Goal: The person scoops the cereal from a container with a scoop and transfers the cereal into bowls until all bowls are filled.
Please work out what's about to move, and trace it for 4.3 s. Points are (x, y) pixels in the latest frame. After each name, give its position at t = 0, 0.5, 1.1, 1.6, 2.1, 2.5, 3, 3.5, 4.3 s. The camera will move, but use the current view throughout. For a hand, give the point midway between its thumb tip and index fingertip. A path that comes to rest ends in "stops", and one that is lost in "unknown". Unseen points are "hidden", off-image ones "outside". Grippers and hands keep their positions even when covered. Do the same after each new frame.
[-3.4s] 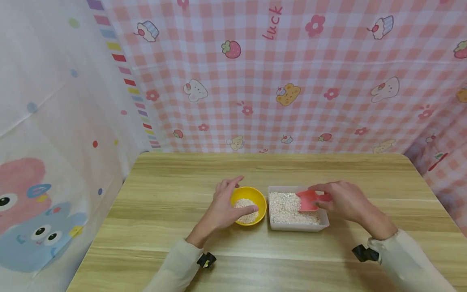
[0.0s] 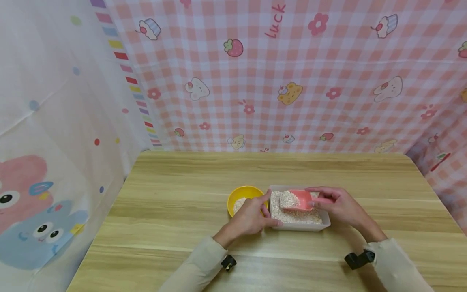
left hand: (273, 202) (273, 202) (267, 200) (256, 195) (239, 192) (237, 196) (240, 200) stops

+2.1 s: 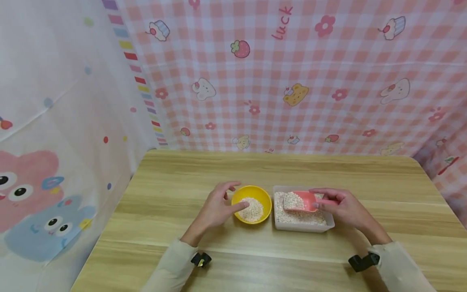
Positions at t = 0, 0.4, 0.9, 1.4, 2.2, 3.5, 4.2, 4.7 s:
pink plastic scoop: (306, 201) (306, 201) (306, 201) (306, 201) (306, 200) (298, 191) (288, 192) (283, 193)
left hand: (244, 191) (241, 195) (244, 200) stops
right hand: (308, 196) (308, 195) (308, 195) (307, 196) (309, 194) (302, 185) (291, 186) (285, 188)

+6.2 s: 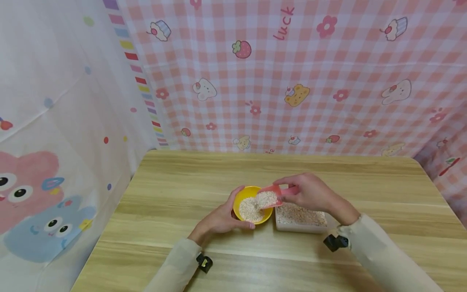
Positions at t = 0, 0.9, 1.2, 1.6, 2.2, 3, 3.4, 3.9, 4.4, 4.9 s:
pink plastic scoop: (275, 195) (275, 197) (277, 194) (287, 193) (311, 195) (323, 206) (323, 207) (321, 211) (319, 212) (317, 213)
right hand: (274, 191) (270, 193) (274, 190) (286, 188) (308, 190) (320, 199) (319, 201) (316, 205) (316, 206) (313, 207)

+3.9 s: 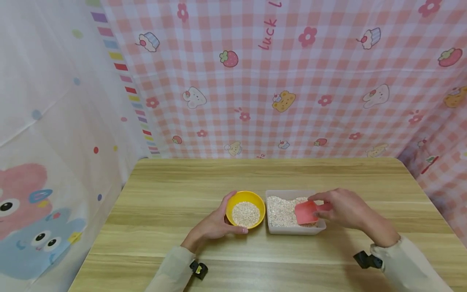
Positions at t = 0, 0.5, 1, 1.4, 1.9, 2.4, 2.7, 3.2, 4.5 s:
pink plastic scoop: (311, 212) (309, 214) (308, 214) (307, 214) (307, 214) (305, 214) (304, 214) (303, 214) (293, 212)
left hand: (240, 206) (239, 204) (239, 193) (255, 197) (268, 205) stops
right hand: (306, 206) (306, 207) (303, 209) (302, 208) (302, 209) (301, 208) (300, 207) (299, 206) (291, 206)

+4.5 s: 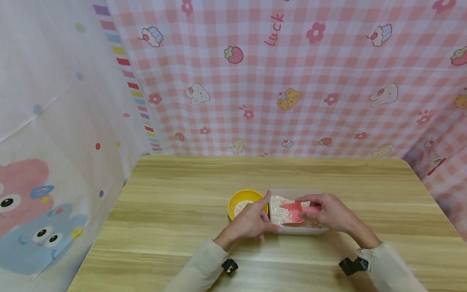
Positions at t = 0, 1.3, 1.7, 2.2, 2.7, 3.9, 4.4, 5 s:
left hand: (272, 205) (272, 205) (272, 205) (272, 205) (267, 206) (237, 198) (241, 203) (243, 203)

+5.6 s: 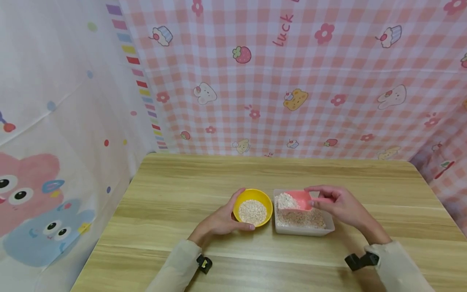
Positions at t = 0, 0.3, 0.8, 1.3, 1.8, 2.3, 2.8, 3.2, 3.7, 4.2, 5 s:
pink plastic scoop: (301, 200) (295, 197) (286, 195) (277, 196) (270, 198) (268, 199) (268, 200) (267, 200) (269, 200) (270, 201) (279, 198)
right hand: (303, 194) (298, 191) (289, 188) (277, 191) (270, 193) (266, 193) (265, 194) (264, 196) (266, 195) (269, 195) (279, 193)

